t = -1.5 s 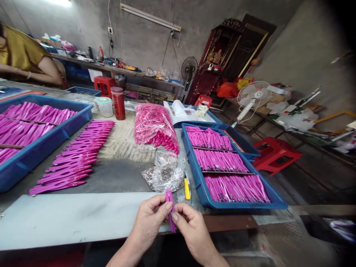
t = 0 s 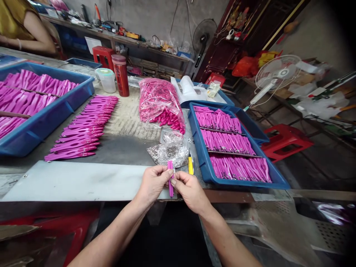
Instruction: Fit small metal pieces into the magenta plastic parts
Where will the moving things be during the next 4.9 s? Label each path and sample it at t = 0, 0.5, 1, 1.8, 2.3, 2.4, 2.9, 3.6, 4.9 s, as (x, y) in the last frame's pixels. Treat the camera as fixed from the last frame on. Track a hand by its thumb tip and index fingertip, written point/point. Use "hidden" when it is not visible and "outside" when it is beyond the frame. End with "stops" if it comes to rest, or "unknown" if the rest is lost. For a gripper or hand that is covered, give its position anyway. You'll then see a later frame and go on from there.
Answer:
magenta plastic handle half: (170, 178) (166, 164) (168, 160) (165, 163) (165, 167) (165, 166) (165, 194) (164, 166) (160, 163)
magenta plastic handle half: (172, 183) (167, 165) (169, 160) (166, 165) (167, 169) (166, 168) (165, 195) (165, 167) (160, 163)
left hand: (177, 170)/(173, 178) (168, 161)/(168, 168) (167, 163)/(169, 167) (168, 159)/(167, 165) (170, 159)/(166, 168) (170, 161)/(166, 169) (174, 182)/(167, 193) (164, 166)/(165, 167) (158, 164)/(160, 164)
right hand: (170, 178)/(173, 187) (167, 167)/(165, 171) (168, 167)/(164, 171) (167, 166)/(164, 171) (168, 167)/(165, 173) (170, 166)/(167, 172) (174, 176)/(177, 184) (170, 160)/(170, 169) (163, 119)/(164, 119)

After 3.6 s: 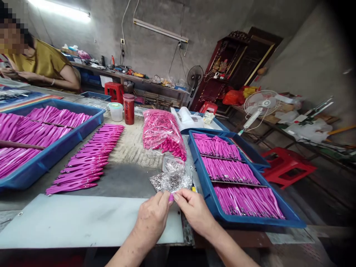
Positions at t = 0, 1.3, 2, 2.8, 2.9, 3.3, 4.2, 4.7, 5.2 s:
magenta plastic handle half: (170, 200) (165, 195) (169, 206) (173, 213) (173, 214) (173, 216) (172, 219) stops
magenta plastic handle half: (171, 200) (166, 196) (170, 207) (173, 214) (173, 214) (173, 217) (172, 220) stops
pointed magenta plastic tip: hidden (169, 146) (182, 194) (183, 208) (183, 208) (179, 212) (178, 217) stops
left hand: (171, 200)/(171, 200) (163, 197)/(166, 196) (168, 210)/(169, 205) (171, 217)/(172, 213) (171, 218)/(172, 213) (172, 220)/(173, 216) (169, 223)/(172, 216) (169, 223)/(171, 220) (171, 223)/(171, 222)
right hand: (176, 193)/(176, 203) (168, 147)/(168, 147) (184, 184)/(186, 191) (187, 199)/(187, 205) (187, 199)/(187, 205) (185, 204)/(184, 208) (179, 219)/(174, 216) stops

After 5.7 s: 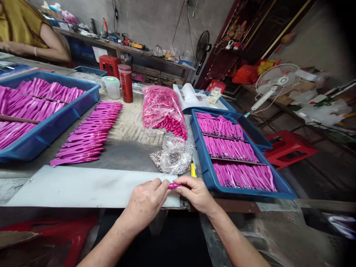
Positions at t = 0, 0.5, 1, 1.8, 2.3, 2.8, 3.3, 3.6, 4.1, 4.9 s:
magenta plastic handle half: (169, 187) (168, 186) (168, 186) (164, 181) (164, 182) stops
magenta plastic handle half: (169, 188) (168, 186) (168, 186) (164, 182) (164, 182) stops
pointed magenta plastic tip: (174, 186) (174, 185) (174, 185) (170, 180) (169, 181) (170, 181) (169, 181) (167, 182) stops
small metal pin: hidden hidden hidden hidden hidden hidden (170, 173) (167, 179) stops
left hand: (167, 189)/(168, 188) (166, 188)/(166, 187) (166, 187)/(167, 187) (162, 181)/(161, 182) (162, 182)/(161, 184) (162, 183)/(161, 185) stops
right hand: (175, 188)/(171, 186) (175, 187)/(171, 185) (174, 186)/(171, 184) (178, 165)/(174, 164) (173, 159)/(173, 162) (174, 158)/(173, 161) (172, 172)/(171, 178) (168, 178)/(167, 183) (170, 179)/(168, 187) (169, 181)/(166, 186)

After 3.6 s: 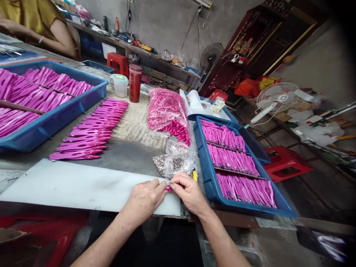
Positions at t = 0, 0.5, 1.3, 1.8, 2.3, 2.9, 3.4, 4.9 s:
small metal pin: hidden hidden hidden hidden hidden hidden (177, 163) (172, 188)
right hand: (171, 184)/(170, 189) (174, 185)/(171, 193) (172, 187)/(168, 192) (171, 188)/(169, 191) (180, 165)/(176, 167) (176, 164)/(175, 166) (180, 163)/(178, 166) (176, 189)/(172, 195)

